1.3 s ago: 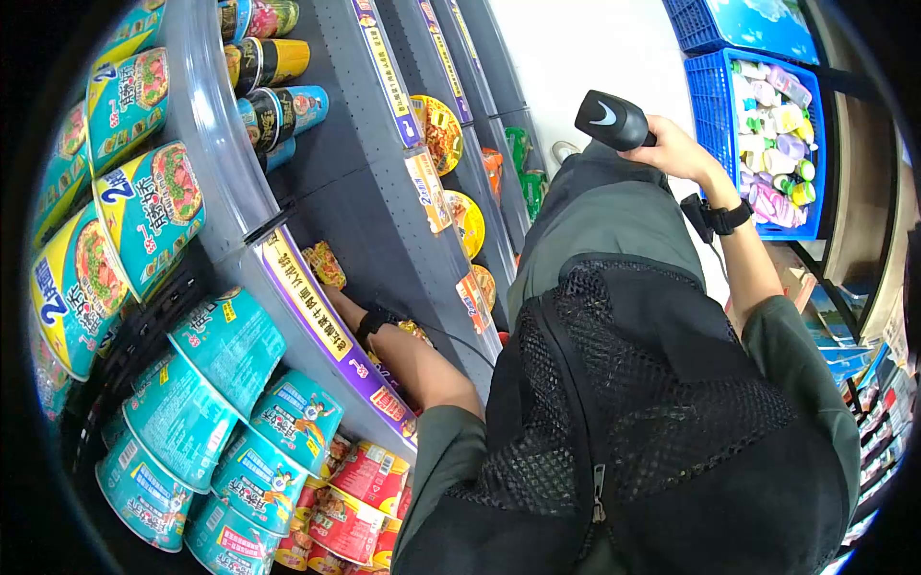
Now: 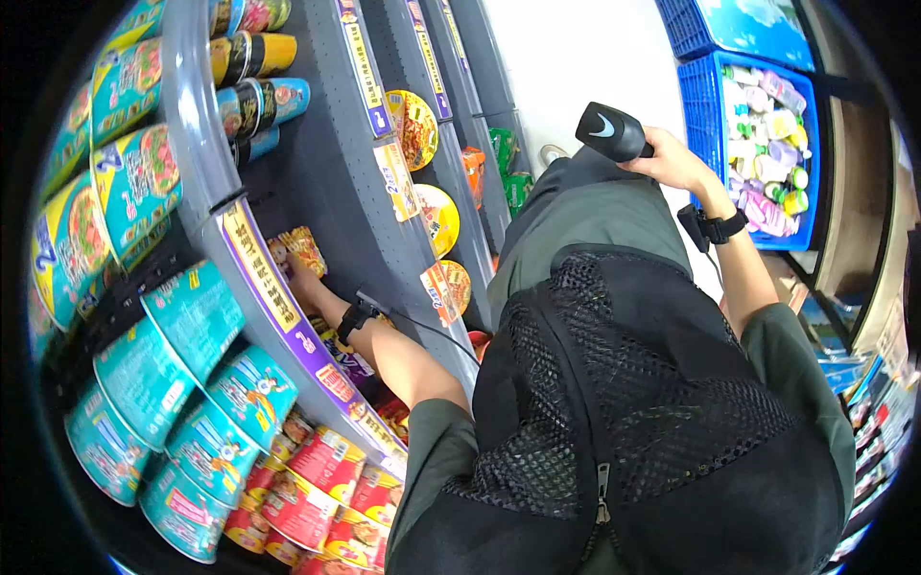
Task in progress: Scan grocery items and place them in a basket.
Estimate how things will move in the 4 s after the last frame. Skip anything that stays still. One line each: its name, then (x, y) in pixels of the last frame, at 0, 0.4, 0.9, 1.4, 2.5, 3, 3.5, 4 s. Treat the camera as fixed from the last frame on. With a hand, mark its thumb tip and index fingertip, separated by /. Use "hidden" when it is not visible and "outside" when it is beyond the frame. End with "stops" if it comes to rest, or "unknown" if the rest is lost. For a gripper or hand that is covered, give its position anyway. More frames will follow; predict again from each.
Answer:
black handheld barcode scanner: (612, 132) (647, 155) (644, 318) (623, 403) (631, 419) (619, 439) (594, 498) (583, 499)
purple instant noodle packet: hidden hidden (568, 427) (568, 427) (565, 412) (563, 450) (587, 506) (588, 508)
purple and yellow noodle packet: (299, 252) (298, 286) stops
left hand: (295, 244)/(270, 278) (474, 304)/(449, 299) (631, 433)/(612, 436) (648, 453)/(639, 450) (568, 416)/(557, 415) (566, 456)/(559, 455) (595, 511)/(591, 513) (595, 513)/(590, 516)
right hand: (625, 165)/(618, 145) (673, 191)/(659, 168) (676, 327)/(662, 314) (645, 408)/(637, 393) (643, 426)/(647, 424) (632, 443)/(637, 442) (604, 502)/(591, 495) (597, 502)/(585, 495)

